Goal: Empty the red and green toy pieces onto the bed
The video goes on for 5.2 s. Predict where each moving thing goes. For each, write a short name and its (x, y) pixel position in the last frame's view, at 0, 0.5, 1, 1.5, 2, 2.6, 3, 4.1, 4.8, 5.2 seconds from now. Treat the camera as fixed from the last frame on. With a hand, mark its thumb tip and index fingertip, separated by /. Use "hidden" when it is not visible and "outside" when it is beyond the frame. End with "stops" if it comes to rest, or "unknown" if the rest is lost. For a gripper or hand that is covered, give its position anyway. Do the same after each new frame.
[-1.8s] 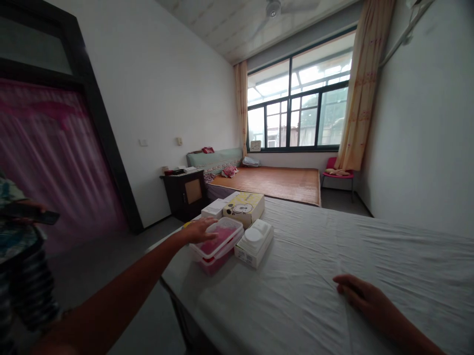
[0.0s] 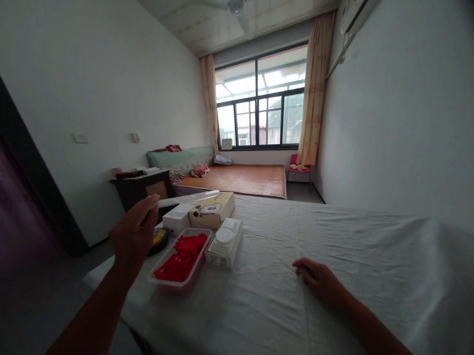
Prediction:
clear plastic lid: (185, 199) (303, 256) (340, 272) stops
clear plastic container: (182, 262) (182, 262) (186, 262) (162, 256) (263, 241) (175, 232) (189, 259) (208, 233) (199, 226) (217, 193)
red toy pieces: (182, 258) (182, 258) (187, 257) (162, 253) (265, 236) (182, 229) (196, 256) (219, 244) (214, 253) (214, 253)
white cardboard box base: (224, 252) (224, 252) (224, 252) (224, 252) (224, 252) (225, 254) (243, 249) (256, 252) stops
white box lid with round picture: (225, 237) (225, 237) (225, 237) (225, 237) (225, 237) (226, 239) (243, 235) (258, 238) stops
left hand: (159, 211)/(159, 199) (291, 295)/(298, 286) (189, 281)/(172, 253) (159, 272)/(145, 248) (261, 267)/(246, 227) (172, 253)/(162, 222) (183, 283)/(176, 250) (201, 256)/(218, 219) (194, 248)/(218, 228) (215, 215)/(218, 179)
right hand: (299, 270)/(294, 269) (324, 248)/(323, 250) (345, 256)/(343, 247) (331, 254)/(326, 243) (279, 247)/(267, 242) (229, 260)/(230, 253) (247, 258)/(246, 259) (267, 263)/(263, 260) stops

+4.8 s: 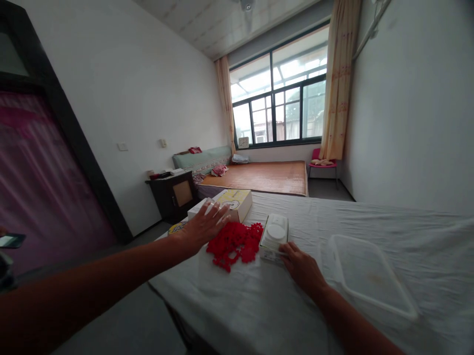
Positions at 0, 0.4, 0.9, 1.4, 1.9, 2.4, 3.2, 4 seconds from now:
clear plastic lid: (368, 275) (368, 275) (368, 275) (368, 275) (357, 265) (345, 240) (282, 188) (281, 191)
clear plastic container: (218, 219) (234, 189) (275, 199) (283, 200) stops
left hand: (215, 238)/(234, 221) (232, 209)/(233, 175) (280, 199)/(267, 189) (258, 201)/(258, 196) (244, 224)/(248, 222) (258, 229)/(266, 225) (260, 233)/(267, 236) (257, 233)/(265, 229)
right hand: (285, 256)/(281, 254) (284, 257)/(279, 254) (284, 259)/(277, 256) (282, 256)/(278, 256) (341, 288)/(343, 262) (351, 256)/(356, 240) (276, 195)/(282, 190) (273, 235)/(277, 221)

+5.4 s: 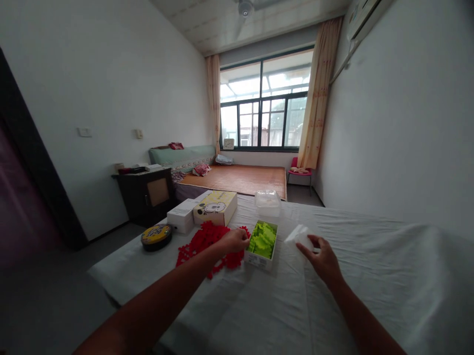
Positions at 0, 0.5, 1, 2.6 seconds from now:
white cardboard box base: (261, 248) (252, 238) (231, 218) hidden
white box lid with round picture: (300, 238) (300, 244) (297, 250) (299, 236)
green toy pieces: (263, 240) (254, 233) (240, 231) (243, 267)
left hand: (247, 244)/(244, 247) (245, 227)/(242, 227) (247, 226)/(246, 221) unknown

